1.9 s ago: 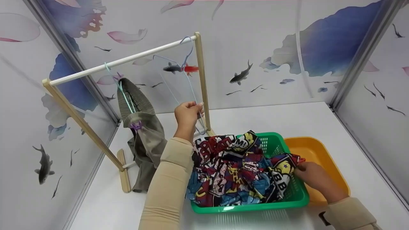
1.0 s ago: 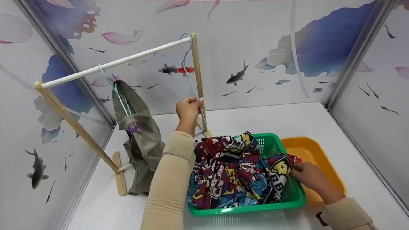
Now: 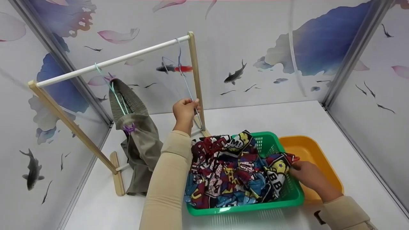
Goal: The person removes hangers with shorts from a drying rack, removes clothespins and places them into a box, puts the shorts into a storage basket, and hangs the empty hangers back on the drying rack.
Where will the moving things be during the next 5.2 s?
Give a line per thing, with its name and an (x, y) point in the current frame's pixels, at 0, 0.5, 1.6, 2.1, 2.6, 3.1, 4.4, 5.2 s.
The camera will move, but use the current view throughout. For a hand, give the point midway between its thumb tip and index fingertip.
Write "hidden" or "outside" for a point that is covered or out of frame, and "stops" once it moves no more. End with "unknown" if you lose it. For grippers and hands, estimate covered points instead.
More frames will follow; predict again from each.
left hand: (200, 102) (201, 101) (205, 100) (205, 101) (196, 110) (198, 136) (194, 157) unknown
right hand: (290, 170) (290, 170) (290, 170) (289, 165) (286, 161) (277, 156) (253, 137) (250, 143)

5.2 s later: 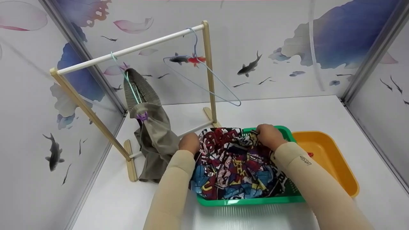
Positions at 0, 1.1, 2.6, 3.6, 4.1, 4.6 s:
colorful comic-print shorts: (236, 164) (244, 167) (247, 170) stops
right hand: (262, 137) (268, 137) (269, 169) (268, 173) (268, 173) (267, 163)

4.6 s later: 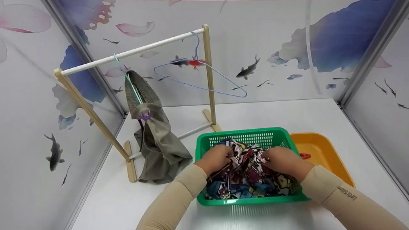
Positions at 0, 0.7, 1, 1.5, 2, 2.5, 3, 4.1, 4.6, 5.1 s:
purple clothespin: (126, 68) (126, 68) (126, 68) (126, 68) (126, 68) (126, 68) (126, 68) (127, 68) (131, 65) (134, 63)
left hand: (234, 158) (220, 146) (213, 144) (197, 141) (174, 137) (161, 138) (155, 136) (158, 130) stops
right hand: (265, 163) (276, 150) (285, 151) (293, 157) (298, 162) (302, 168) stops

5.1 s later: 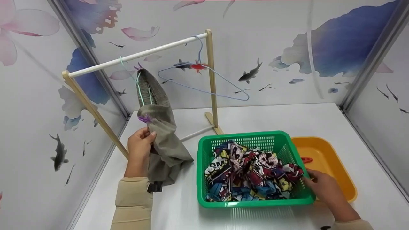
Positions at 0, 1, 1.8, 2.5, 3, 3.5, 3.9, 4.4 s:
khaki shorts: (161, 128) (161, 127) (158, 122) (154, 119) (151, 117) (150, 119) (150, 121) (152, 126)
mint green hanger: (141, 89) (137, 89) (134, 87) (130, 86) (128, 86) (125, 90) (127, 93) (130, 99)
purple clothespin: (145, 119) (145, 120) (144, 120) (142, 121) (140, 124) (135, 130) (135, 135) (132, 145)
purple clothespin: (139, 66) (131, 64) (124, 54) (119, 49) (115, 47) (114, 50) (118, 52) (130, 55)
left hand: (159, 132) (159, 132) (158, 130) (155, 131) (152, 134) (150, 139) (149, 145) (144, 155)

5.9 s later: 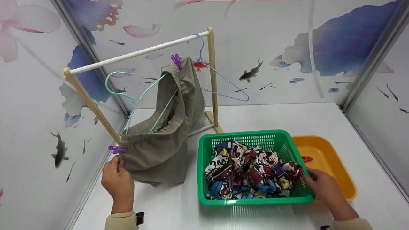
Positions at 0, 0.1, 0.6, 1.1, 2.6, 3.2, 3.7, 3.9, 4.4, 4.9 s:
khaki shorts: (163, 135) (164, 136) (171, 139) (182, 140) (231, 159) (234, 163) (239, 166) stops
mint green hanger: (146, 107) (147, 107) (152, 109) (162, 104) (227, 123) (232, 129) (240, 135) (243, 137) stops
purple clothespin: (118, 149) (117, 150) (112, 146) (113, 136) (172, 130) (178, 134) (187, 137) (190, 139) stops
purple clothespin: (176, 61) (179, 61) (199, 68) (227, 66) (298, 118) (296, 126) (303, 135) stops
left hand: (125, 159) (124, 159) (117, 155) (118, 144) (168, 137) (174, 141) (183, 144) (186, 146) (189, 146) (189, 148)
right hand: (305, 172) (305, 172) (304, 172) (304, 172) (305, 174) (315, 163) (315, 142) (307, 142) (304, 138) (303, 137)

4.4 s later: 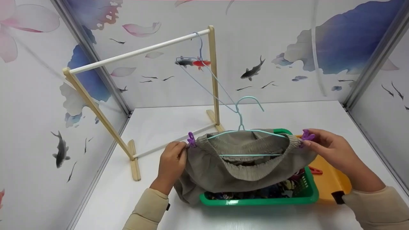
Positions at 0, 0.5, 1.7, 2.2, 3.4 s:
mint green hanger: (244, 137) (243, 138) (242, 137) (240, 138) (236, 141)
purple clothespin: (191, 139) (191, 141) (191, 142) (190, 145) (187, 148)
purple clothespin: (307, 137) (305, 137) (302, 133) (304, 131) (313, 125)
left hand: (190, 146) (189, 148) (191, 149) (189, 151) (187, 154)
right hand: (307, 138) (306, 136) (305, 133) (308, 130) (310, 127)

